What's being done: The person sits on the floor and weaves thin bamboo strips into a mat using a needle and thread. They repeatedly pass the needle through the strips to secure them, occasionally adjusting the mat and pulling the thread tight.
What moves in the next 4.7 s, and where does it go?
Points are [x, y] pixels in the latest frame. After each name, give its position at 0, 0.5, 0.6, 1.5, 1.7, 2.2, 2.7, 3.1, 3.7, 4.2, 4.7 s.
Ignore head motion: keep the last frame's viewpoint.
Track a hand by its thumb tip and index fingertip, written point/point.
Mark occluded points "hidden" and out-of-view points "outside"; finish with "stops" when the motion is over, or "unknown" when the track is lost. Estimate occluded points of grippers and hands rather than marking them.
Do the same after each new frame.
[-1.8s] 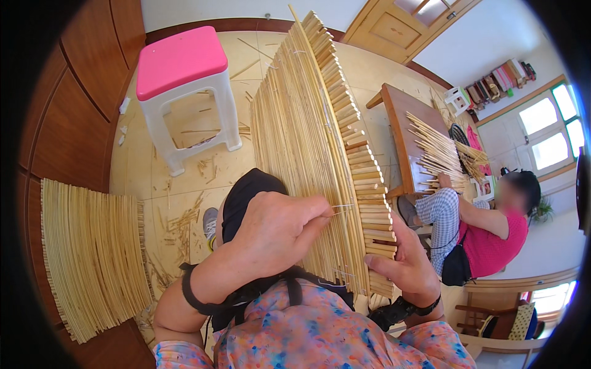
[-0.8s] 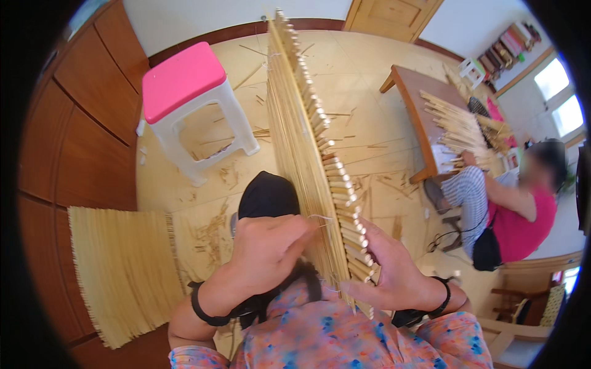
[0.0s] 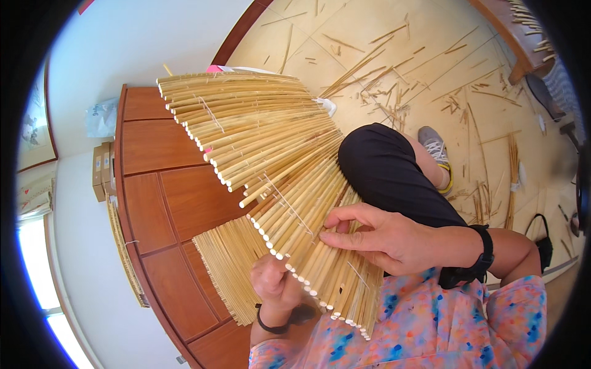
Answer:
bamboo strip mat with crosswise stick: [282, 166] [273, 169] [273, 171] [273, 171] [274, 170] [274, 173] [276, 176] [253, 202] [261, 166] [298, 135] [302, 132]
left hand: [296, 261]/[295, 257] [294, 273]/[289, 245] [302, 276]/[290, 243] [283, 264]/[287, 253] [286, 264]/[293, 249] [294, 256]/[278, 238] [287, 237]/[279, 222] [249, 271]/[243, 254] [274, 237]/[273, 226] [340, 204]/[343, 190] [352, 200]/[353, 194]
right hand: [361, 247]/[320, 243] [359, 255]/[314, 249] [357, 257]/[313, 248] [362, 264]/[312, 246] [366, 268]/[313, 248] [364, 272]/[312, 246] [357, 272]/[314, 244] [352, 247]/[330, 216] [383, 225]/[368, 186] [370, 220]/[368, 199] [361, 195]/[364, 187]

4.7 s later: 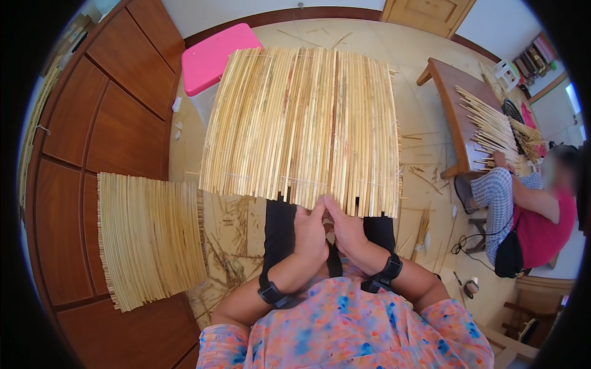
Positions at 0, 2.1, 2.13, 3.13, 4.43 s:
needle with white thread: hidden [254, 134] [254, 131] hidden [335, 187]
left hand: [320, 200]/[319, 196] [258, 135]/[263, 129] [255, 133]/[259, 128] [274, 127]/[266, 127] [338, 173]/[336, 171]
right hand: [326, 199]/[325, 196] [334, 205]/[331, 197] [335, 205]/[331, 197] [332, 211]/[330, 202] [326, 205]/[330, 196]

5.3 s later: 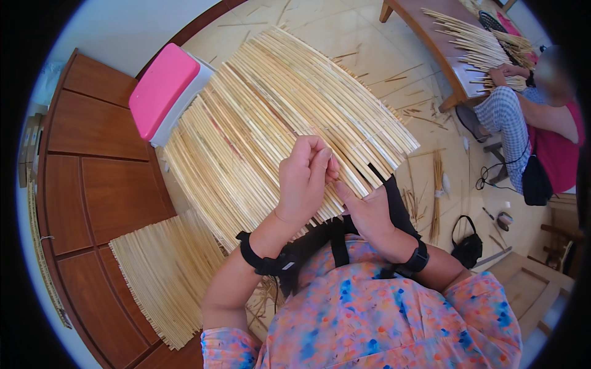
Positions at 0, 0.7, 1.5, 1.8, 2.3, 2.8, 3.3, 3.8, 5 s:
bamboo strip mat with crosswise stick: [277, 129] [281, 143] stops
needle with white thread: [332, 170] [332, 163] [330, 170] [329, 172] [329, 169] [339, 163] [343, 174] [352, 164] [353, 166]
left hand: [326, 153]/[325, 154] [327, 163]/[325, 164] [237, 174]/[234, 180] [242, 177]/[242, 184] [321, 207]/[324, 201] [324, 199]/[332, 190] [332, 191]/[333, 187] [336, 191]/[340, 185] [323, 203]/[329, 196]
right hand: [336, 184]/[336, 172] [362, 215]/[377, 221] [340, 175]/[337, 169] [337, 175]/[335, 173] [341, 172]/[337, 167] [349, 167]/[347, 161] [354, 170]/[352, 164] stops

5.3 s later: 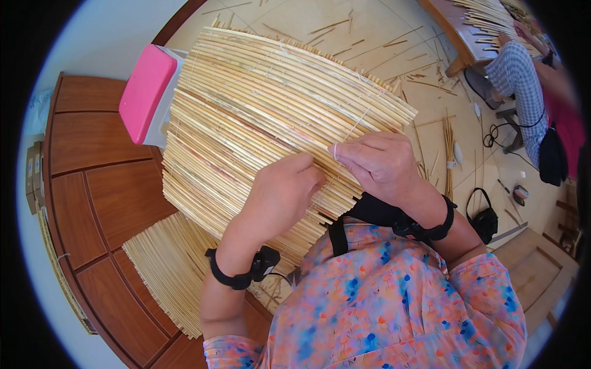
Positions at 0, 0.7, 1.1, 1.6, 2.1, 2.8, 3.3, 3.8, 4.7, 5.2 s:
needle with white thread: [335, 151] [330, 156] [330, 156] [327, 157] [328, 164] [334, 170] [346, 164] [344, 161] [345, 159] [345, 171]
left hand: [314, 187]/[317, 182] [306, 189]/[309, 182] [317, 182]/[318, 176] [324, 192]/[327, 181] [326, 179]/[328, 174] [305, 182]/[310, 178] [307, 175]/[307, 172] [305, 172]/[308, 169] [329, 176]/[316, 172] [335, 176]/[317, 175]
right hand: [338, 157]/[336, 150] [339, 160]/[334, 154] [339, 161]/[335, 155] [340, 162]/[333, 152] [343, 163]/[336, 154] [342, 166]/[337, 162] [341, 163]/[338, 158] [341, 157]/[339, 155] [346, 158]/[340, 154] [351, 169]/[346, 169]

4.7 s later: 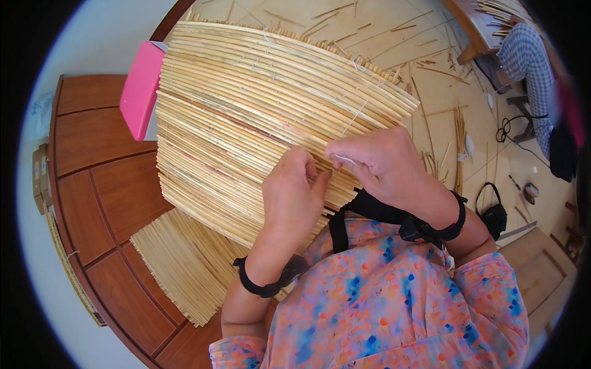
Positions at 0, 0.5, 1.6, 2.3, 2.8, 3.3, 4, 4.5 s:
bamboo strip mat with crosswise stick: [266, 120] [254, 121] [253, 127] [254, 122] [252, 122] [254, 125] [254, 121] [256, 118]
needle with white thread: [340, 159] [339, 173] [352, 175] [360, 170] hidden hidden hidden hidden
left hand: [324, 175]/[309, 172] [330, 176]/[310, 176] [344, 183]/[325, 174] [341, 179]/[321, 174] [335, 178]/[322, 172] [334, 180]/[325, 175] [342, 182]/[329, 173] [345, 179]/[323, 175]
right hand: [340, 159]/[333, 154] [344, 173]/[338, 172] [361, 178]/[374, 183] [369, 168]/[380, 182] [364, 166]/[367, 167] [366, 165]/[376, 167] [363, 166]/[376, 171] [363, 158]/[383, 161]

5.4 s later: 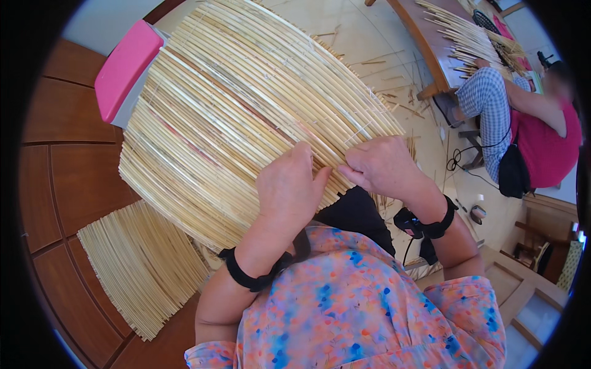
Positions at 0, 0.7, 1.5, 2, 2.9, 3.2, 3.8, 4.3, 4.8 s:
bamboo strip mat with crosswise stick: [249, 113] [249, 114] [251, 161] [216, 134] [134, 68] [98, 87] [60, 74] [128, 124] [235, 156]
left hand: [324, 173]/[305, 167] [307, 166]/[292, 168] [304, 244]/[313, 238] [168, 161]/[173, 149] unknown
right hand: [343, 169]/[362, 167] [339, 172]/[360, 171] [331, 161]/[349, 151] [224, 53]/[302, 44] unknown

